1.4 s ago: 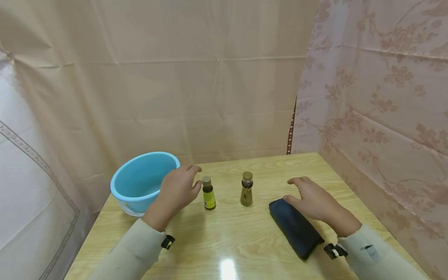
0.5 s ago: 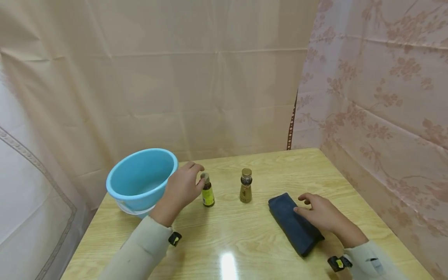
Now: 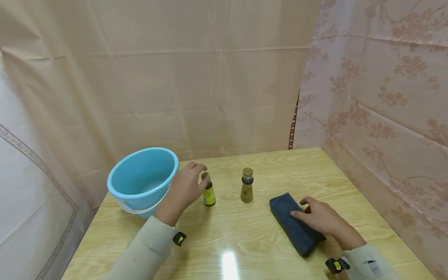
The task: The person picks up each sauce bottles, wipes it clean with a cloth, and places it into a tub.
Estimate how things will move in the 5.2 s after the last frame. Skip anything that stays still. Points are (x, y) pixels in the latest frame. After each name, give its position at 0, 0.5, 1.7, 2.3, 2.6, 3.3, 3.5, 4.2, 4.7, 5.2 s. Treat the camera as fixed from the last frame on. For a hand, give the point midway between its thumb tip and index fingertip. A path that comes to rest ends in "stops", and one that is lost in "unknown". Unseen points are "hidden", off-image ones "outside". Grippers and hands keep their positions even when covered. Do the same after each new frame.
small sauce bottle with yellow-green label: (209, 194) (209, 194) (210, 198) (211, 200) (211, 201) (214, 205) (215, 206) (223, 213) stops
folded dark blue cloth: (295, 224) (292, 225) (289, 225) (287, 217) (285, 214) (272, 210) (265, 211) (251, 213) (245, 212) (241, 212)
left hand: (209, 175) (209, 179) (211, 184) (211, 184) (212, 185) (216, 189) (217, 190) (226, 197) stops
right hand: (296, 207) (294, 213) (286, 207) (287, 198) (286, 195) (273, 191) (265, 194) (253, 196) (246, 193) (239, 195)

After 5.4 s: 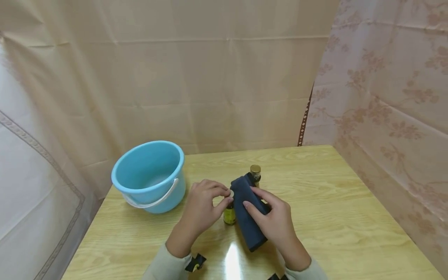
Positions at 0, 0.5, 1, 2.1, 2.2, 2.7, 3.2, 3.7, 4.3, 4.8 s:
folded dark blue cloth: (247, 213) (247, 217) (247, 222) (248, 230) (248, 231) (248, 230) (248, 231) (247, 225) (248, 217) (247, 219)
right hand: (247, 195) (246, 200) (246, 205) (246, 211) (246, 211) (246, 211) (244, 211) (246, 206) (248, 199) (246, 202)

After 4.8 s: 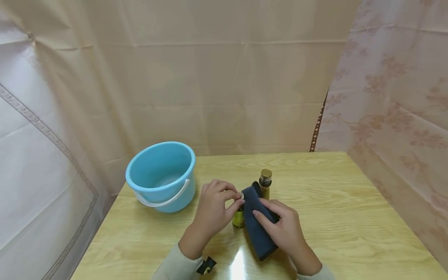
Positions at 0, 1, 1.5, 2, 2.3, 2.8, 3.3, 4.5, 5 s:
folded dark blue cloth: (257, 222) (256, 234) (257, 234) (256, 226) (256, 223) (255, 223) (256, 231) (256, 231) (257, 225)
right hand: (255, 205) (253, 214) (253, 213) (252, 206) (253, 204) (251, 205) (251, 212) (251, 211) (251, 206)

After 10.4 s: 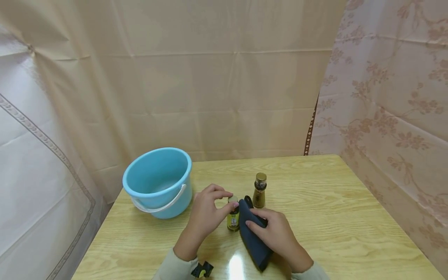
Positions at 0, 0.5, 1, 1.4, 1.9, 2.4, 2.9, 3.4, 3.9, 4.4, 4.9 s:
folded dark blue cloth: (252, 234) (252, 236) (251, 230) (251, 224) (250, 225) (251, 230) (251, 235) (251, 234) (251, 227) stops

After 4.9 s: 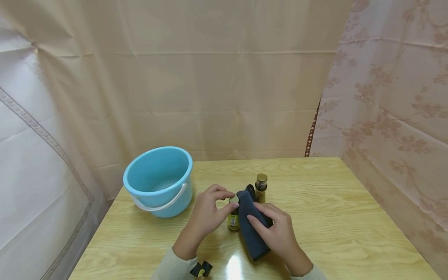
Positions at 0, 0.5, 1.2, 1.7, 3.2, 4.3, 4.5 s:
folded dark blue cloth: (251, 225) (252, 230) (252, 236) (252, 236) (251, 224) (252, 236) (252, 236)

